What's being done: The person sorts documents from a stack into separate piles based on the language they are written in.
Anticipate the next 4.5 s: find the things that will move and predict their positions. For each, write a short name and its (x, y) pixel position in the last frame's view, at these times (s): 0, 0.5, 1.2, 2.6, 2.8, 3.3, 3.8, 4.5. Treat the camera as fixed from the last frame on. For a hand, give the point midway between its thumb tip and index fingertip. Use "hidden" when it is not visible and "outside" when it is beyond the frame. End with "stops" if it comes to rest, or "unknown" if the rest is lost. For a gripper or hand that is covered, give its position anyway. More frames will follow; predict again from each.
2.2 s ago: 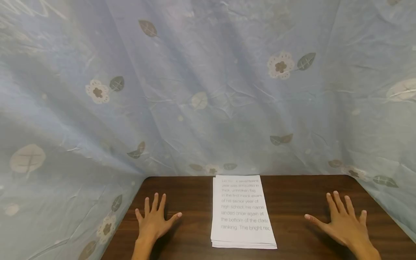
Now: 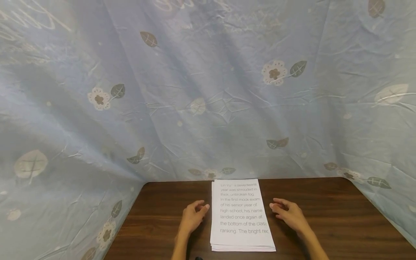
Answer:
left hand: (206, 203) (212, 204) (213, 207) (213, 207) (213, 207) (213, 205) (214, 204) (217, 205)
right hand: (271, 202) (265, 206) (263, 211) (261, 209) (262, 210) (262, 208) (262, 207) (267, 208)

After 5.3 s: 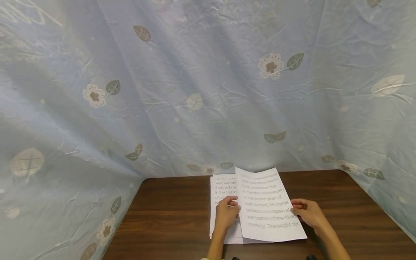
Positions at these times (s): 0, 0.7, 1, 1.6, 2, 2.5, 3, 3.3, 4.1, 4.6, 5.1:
white sheet with English text: (266, 205) (283, 206) (289, 207) (297, 209) stops
left hand: (238, 202) (253, 204) (259, 205) (268, 207) (269, 208) (268, 209) (269, 210) (269, 209) (267, 208) (255, 208) (231, 203)
right hand: (290, 205) (308, 207) (313, 207) (322, 210) (323, 210) (323, 210) (324, 211) (324, 210) (321, 207) (305, 207) (283, 204)

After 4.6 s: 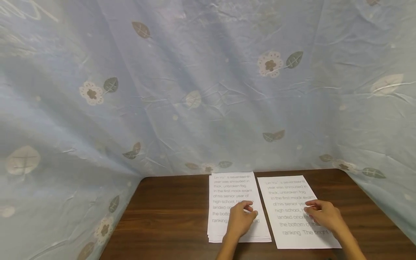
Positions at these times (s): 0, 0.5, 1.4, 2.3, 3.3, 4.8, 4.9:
left hand: (254, 207) (230, 202) (208, 201) (209, 204) stops
right hand: (303, 205) (282, 203) (262, 203) stops

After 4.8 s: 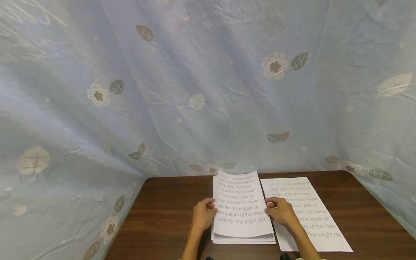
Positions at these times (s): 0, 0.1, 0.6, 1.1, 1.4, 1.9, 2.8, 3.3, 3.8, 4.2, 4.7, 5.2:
white sheet with English text: (240, 204) (241, 204) (246, 203) (252, 203) (259, 203) (270, 204) (287, 205) (297, 206) (303, 207) stops
left hand: (216, 204) (216, 204) (221, 204) (226, 203) (232, 204) (244, 204) (258, 205) (267, 207) (273, 208) (274, 209) stops
right hand: (264, 205) (265, 205) (270, 204) (275, 203) (282, 204) (294, 205) (312, 207) (322, 208) (329, 210) stops

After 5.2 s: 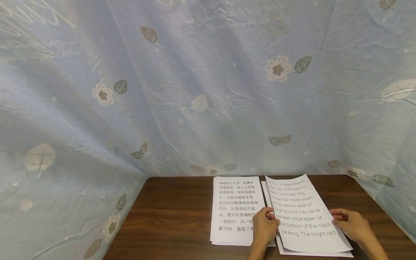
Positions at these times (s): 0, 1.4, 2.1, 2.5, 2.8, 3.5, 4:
left hand: (276, 214) (246, 204) (224, 202) (215, 202) (210, 202) (211, 205) (211, 206)
right hand: (330, 216) (319, 208) (287, 205) (276, 206) (269, 206) (266, 207) (266, 207)

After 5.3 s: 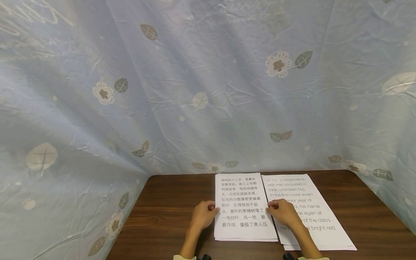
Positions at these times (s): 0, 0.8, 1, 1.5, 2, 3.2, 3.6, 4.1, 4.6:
white sheet with Chinese text: (242, 205) (242, 205) (242, 205) (243, 204) (242, 203) (217, 202) (208, 203) (200, 205) (192, 206)
left hand: (217, 205) (217, 204) (218, 204) (217, 204) (216, 203) (192, 204) (183, 205) (174, 207) (166, 209)
right hand: (266, 207) (265, 206) (265, 206) (266, 205) (266, 204) (242, 206) (233, 207) (224, 210) (216, 211)

